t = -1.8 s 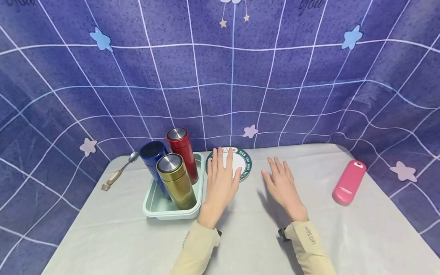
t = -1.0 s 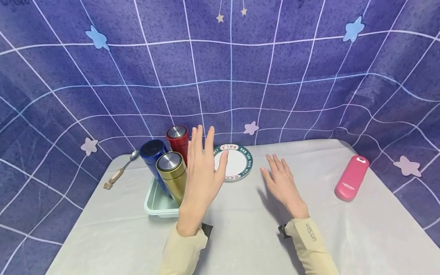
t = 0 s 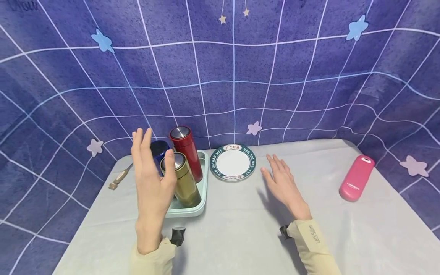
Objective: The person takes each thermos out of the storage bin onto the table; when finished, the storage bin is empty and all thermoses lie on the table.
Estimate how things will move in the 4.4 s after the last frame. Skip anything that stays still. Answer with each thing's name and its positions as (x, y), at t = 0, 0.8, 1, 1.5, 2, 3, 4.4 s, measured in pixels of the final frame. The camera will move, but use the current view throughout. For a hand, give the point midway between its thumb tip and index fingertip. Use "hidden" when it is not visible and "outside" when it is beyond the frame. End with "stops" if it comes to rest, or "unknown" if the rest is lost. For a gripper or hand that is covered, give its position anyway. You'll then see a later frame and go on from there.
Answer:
left hand: (156, 140) (123, 157) (123, 161) (126, 170) (137, 183) (149, 199) (152, 202)

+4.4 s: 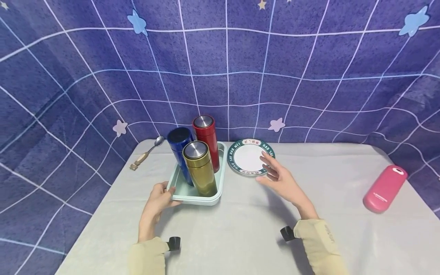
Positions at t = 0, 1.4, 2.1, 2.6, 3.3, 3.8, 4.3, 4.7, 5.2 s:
gold thermos: (201, 169) (201, 169) (201, 170) (209, 164) (227, 154) (247, 154) (270, 158) (290, 161) (313, 165)
right hand: (255, 165) (200, 167) (196, 170) (203, 164) (222, 154) (242, 155) (265, 158) (284, 161) (306, 165)

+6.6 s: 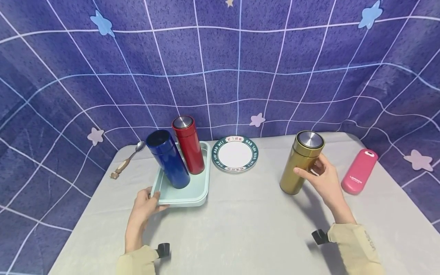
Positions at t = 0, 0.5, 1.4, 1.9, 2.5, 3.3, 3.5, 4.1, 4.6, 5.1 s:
right hand: (295, 160) (302, 161) (297, 192) (271, 186) (245, 170) (222, 151) (217, 148) (204, 144) (195, 137) (186, 137)

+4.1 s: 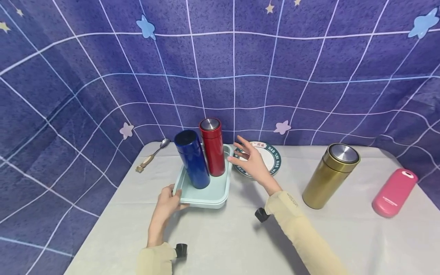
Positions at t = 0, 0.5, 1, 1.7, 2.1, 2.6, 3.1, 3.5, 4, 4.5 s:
red thermos: (213, 147) (213, 147) (213, 147) (215, 146) (218, 142) (225, 134) (239, 133) (260, 143) (279, 157) (286, 169)
right hand: (229, 146) (220, 139) (211, 138) (207, 142) (211, 138) (218, 131) (232, 132) (253, 145) (270, 158) (278, 169)

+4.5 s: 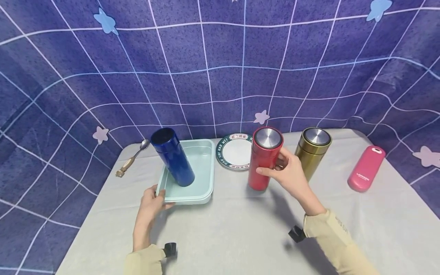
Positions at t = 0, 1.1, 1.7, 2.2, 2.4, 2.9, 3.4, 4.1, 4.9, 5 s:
right hand: (256, 159) (260, 160) (270, 170) (269, 192) (263, 200) (238, 197) (217, 176) (185, 152) (167, 148) (165, 149)

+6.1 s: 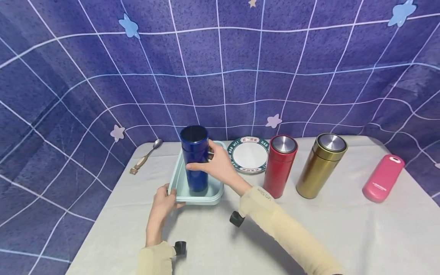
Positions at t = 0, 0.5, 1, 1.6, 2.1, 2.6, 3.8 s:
blue thermos: (196, 158) (210, 153) (234, 156) (251, 171) (248, 177) (246, 178) (244, 177)
right hand: (188, 153) (202, 151) (226, 157) (242, 173) (239, 177) (235, 176) (244, 180)

